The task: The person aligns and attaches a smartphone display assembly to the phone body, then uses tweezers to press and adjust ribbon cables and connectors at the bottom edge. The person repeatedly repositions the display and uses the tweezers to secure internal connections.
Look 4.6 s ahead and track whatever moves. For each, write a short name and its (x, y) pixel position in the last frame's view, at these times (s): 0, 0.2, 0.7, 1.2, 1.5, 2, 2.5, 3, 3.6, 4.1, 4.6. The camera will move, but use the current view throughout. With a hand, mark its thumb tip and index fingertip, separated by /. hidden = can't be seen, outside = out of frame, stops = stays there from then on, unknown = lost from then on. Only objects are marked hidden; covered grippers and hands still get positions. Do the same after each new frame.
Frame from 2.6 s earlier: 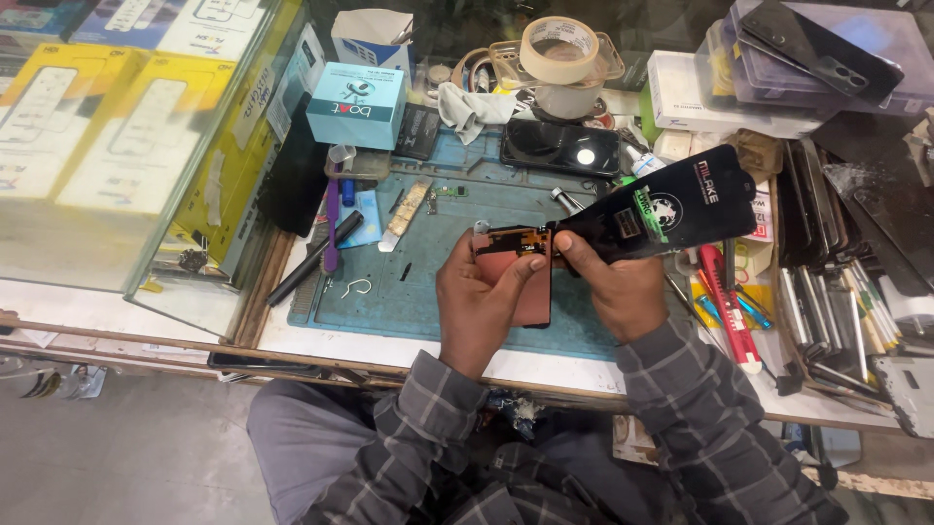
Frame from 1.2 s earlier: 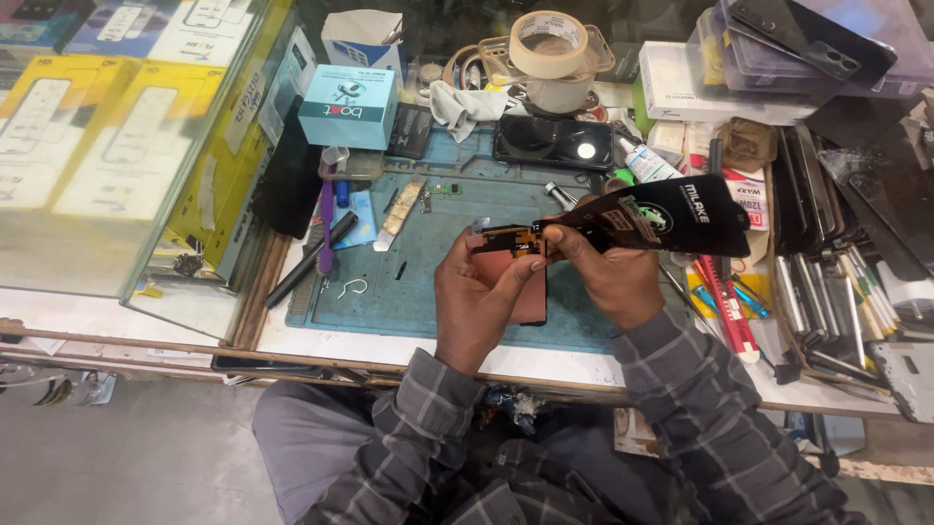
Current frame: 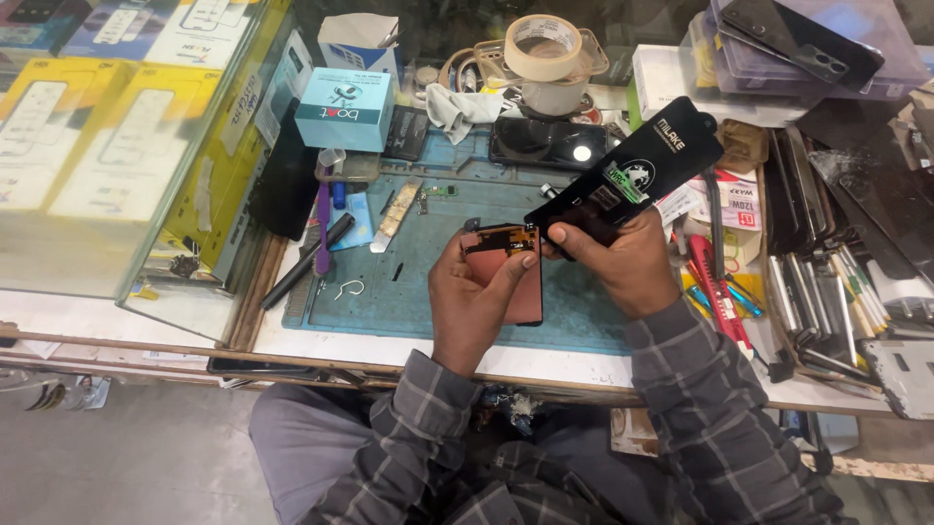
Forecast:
black printed plastic sheet: (630, 175) (634, 182) (642, 195) (643, 195) (646, 198) (642, 197) (628, 183) (635, 195) (643, 190) (637, 201) (639, 200)

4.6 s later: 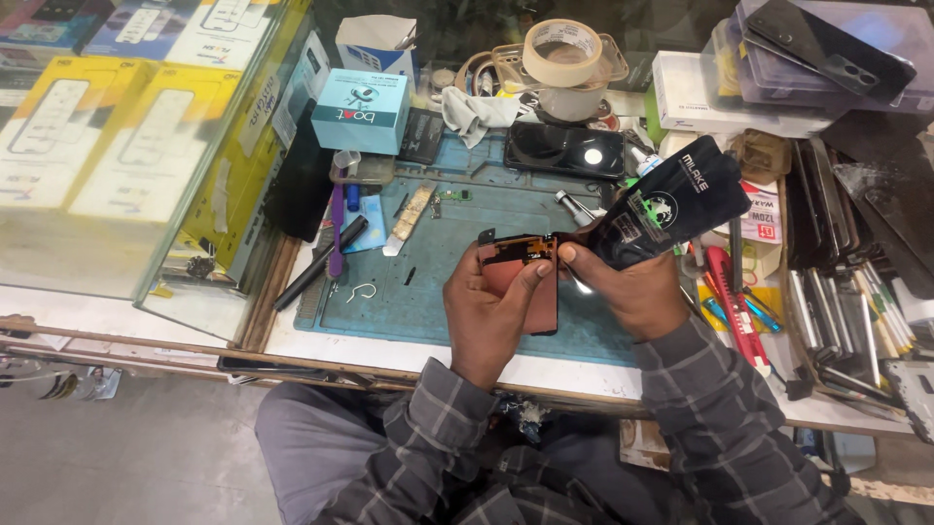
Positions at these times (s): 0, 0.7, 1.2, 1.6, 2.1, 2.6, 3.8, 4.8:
copper-backed phone display assembly: (521, 281) (493, 264) (502, 264) (507, 271) (498, 265) (490, 279) (499, 268) (501, 266)
black printed plastic sheet: (660, 207) (599, 210) (589, 270) (572, 296) (568, 283) (554, 303) (554, 311) (552, 313)
left hand: (544, 264)/(531, 246) (522, 255)/(501, 233) (539, 274)/(494, 268) (531, 291)/(503, 265) (521, 289)/(495, 256) (527, 287)/(507, 262) (530, 268)/(515, 244) (531, 269)/(512, 242)
right hand: (567, 250)/(576, 244) (699, 231)/(779, 139) (568, 262)/(580, 253) (571, 276)/(571, 259) (569, 260)/(564, 259) (543, 283)/(543, 272) (531, 303)/(537, 288) (532, 300)/(538, 290)

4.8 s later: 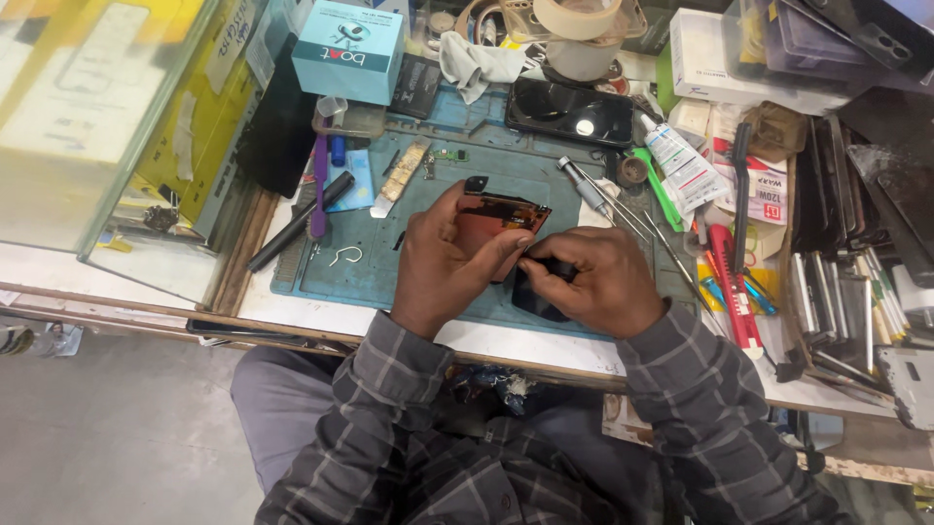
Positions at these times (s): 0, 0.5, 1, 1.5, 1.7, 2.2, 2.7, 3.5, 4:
left hand: (528, 236)/(509, 204) (525, 229)/(503, 194) (523, 228)/(500, 194) (523, 227)/(504, 196) (523, 228)/(502, 197) (524, 225)/(500, 196) (526, 227)/(503, 192) (503, 207)/(481, 181) (511, 215)/(490, 188)

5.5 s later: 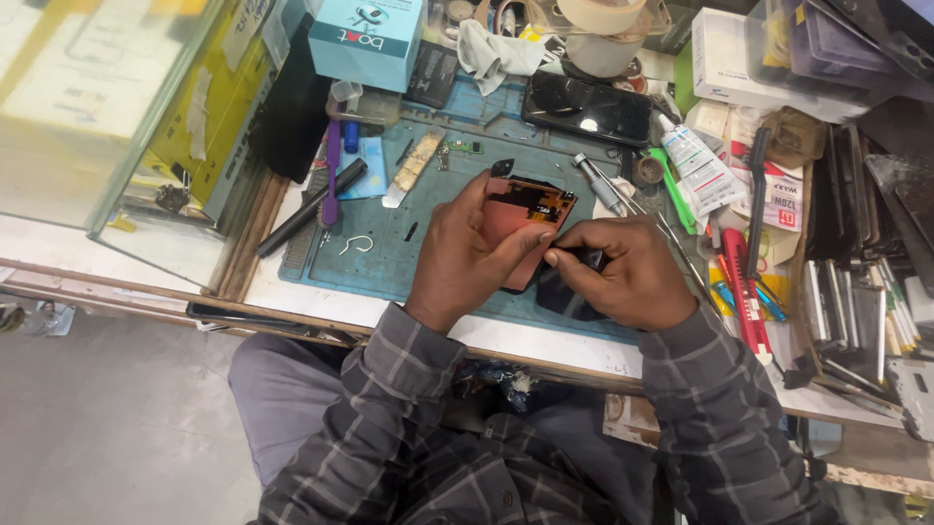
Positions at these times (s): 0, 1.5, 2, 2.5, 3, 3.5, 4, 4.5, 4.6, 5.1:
copper-backed phone display assembly: (520, 230) (486, 223) (471, 214) (459, 210) (468, 213) (475, 217) (481, 219) (485, 221) stops
black printed plastic sheet: (574, 277) (557, 281) stops
left hand: (549, 230)/(522, 186) (513, 205)/(494, 175) (488, 187)/(463, 160) (475, 181)/(449, 156) (489, 187)/(466, 163) (503, 194)/(479, 166) (510, 198)/(488, 172) (515, 201)/(495, 175) (516, 202)/(494, 177) (521, 205)/(499, 183)
right hand: (552, 258)/(557, 255) (535, 277)/(546, 268) (529, 275)/(552, 284) (527, 268)/(538, 273) (527, 263)/(537, 270) (527, 264)/(534, 270) (528, 265)/(536, 273) (528, 264)/(536, 268) (528, 262)/(538, 266) (531, 257)/(539, 265)

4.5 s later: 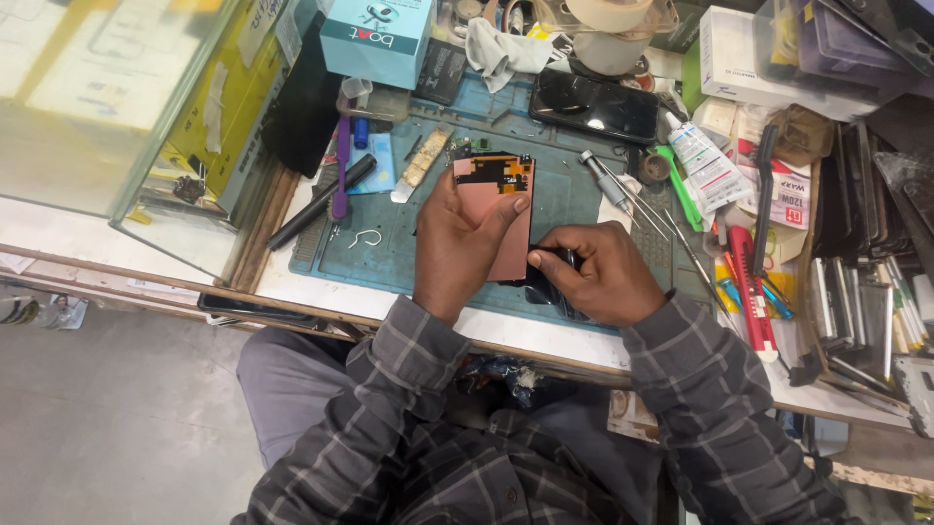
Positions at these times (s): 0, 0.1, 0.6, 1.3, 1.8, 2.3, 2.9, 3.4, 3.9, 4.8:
copper-backed phone display assembly: (492, 216) (493, 216) (498, 219) (496, 219) (497, 223) (502, 222) (507, 224) (507, 225) (505, 230) (459, 204)
black printed plastic sheet: (556, 277) (558, 277) (561, 274) (564, 273) (562, 278) (563, 279) (567, 274) (569, 271) (568, 274) (588, 179)
left hand: (522, 196)/(503, 171) (523, 197)/(502, 173) (527, 201)/(506, 179) (526, 199)/(504, 174) (523, 197)/(504, 172) (530, 203)/(512, 174) (535, 207)/(516, 181) (538, 208)/(517, 179) (531, 206)/(517, 177) (452, 162)/(458, 149)
right hand: (534, 260)/(542, 264) (533, 257)/(543, 262) (537, 253)/(544, 261) (543, 253)/(554, 264) (538, 263)/(559, 276) (539, 261)/(549, 272) (544, 252)/(549, 259) (546, 245)/(548, 254) (547, 258)/(553, 266) (559, 280)/(585, 252)

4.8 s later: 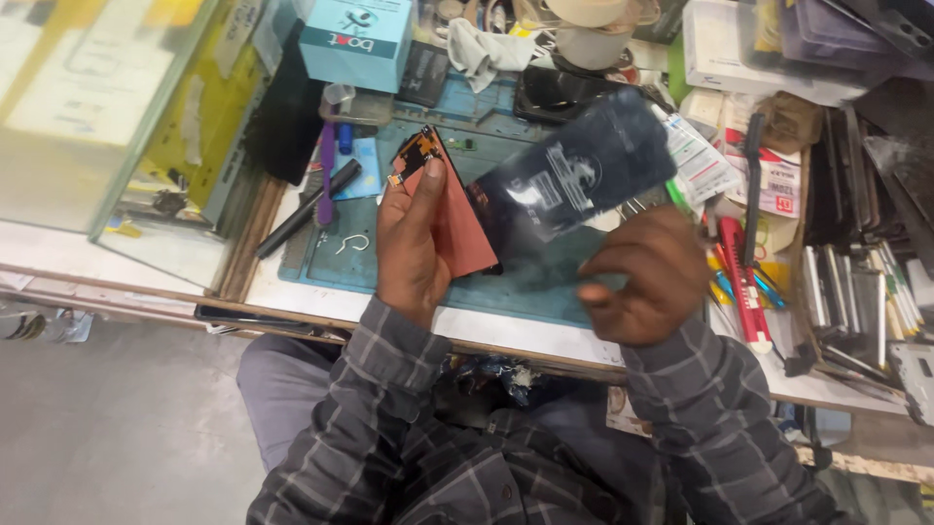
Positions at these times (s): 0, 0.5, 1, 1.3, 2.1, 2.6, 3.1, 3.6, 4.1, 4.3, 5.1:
copper-backed phone display assembly: (445, 206) (458, 206) (461, 209) (471, 215) (471, 217) (462, 213) (445, 207) (433, 206) (431, 206) (430, 205) (443, 206)
black printed plastic sheet: (572, 175) (600, 200) (598, 195) (612, 203) (605, 209) (595, 215) (600, 222) (603, 248) (590, 229) (594, 229) (585, 221)
left hand: (434, 163)/(442, 150) (457, 172)/(440, 138) (462, 175)/(445, 146) (482, 182)/(465, 162) (482, 182)/(460, 164) (470, 179)/(448, 158) (437, 170)/(419, 154) (409, 174)/(396, 159) (422, 177)/(399, 161) (427, 178)/(402, 161) (449, 179)/(425, 160)
right hand: (543, 278)/(569, 249) (525, 258)/(525, 237) (533, 247)/(536, 230) (530, 233)/(536, 222) (531, 241)/(535, 235) (526, 254)/(532, 248) (527, 253)/(532, 251) (519, 265)/(521, 246) (521, 251)/(523, 241) (519, 250)/(520, 243) (525, 254)/(527, 246)

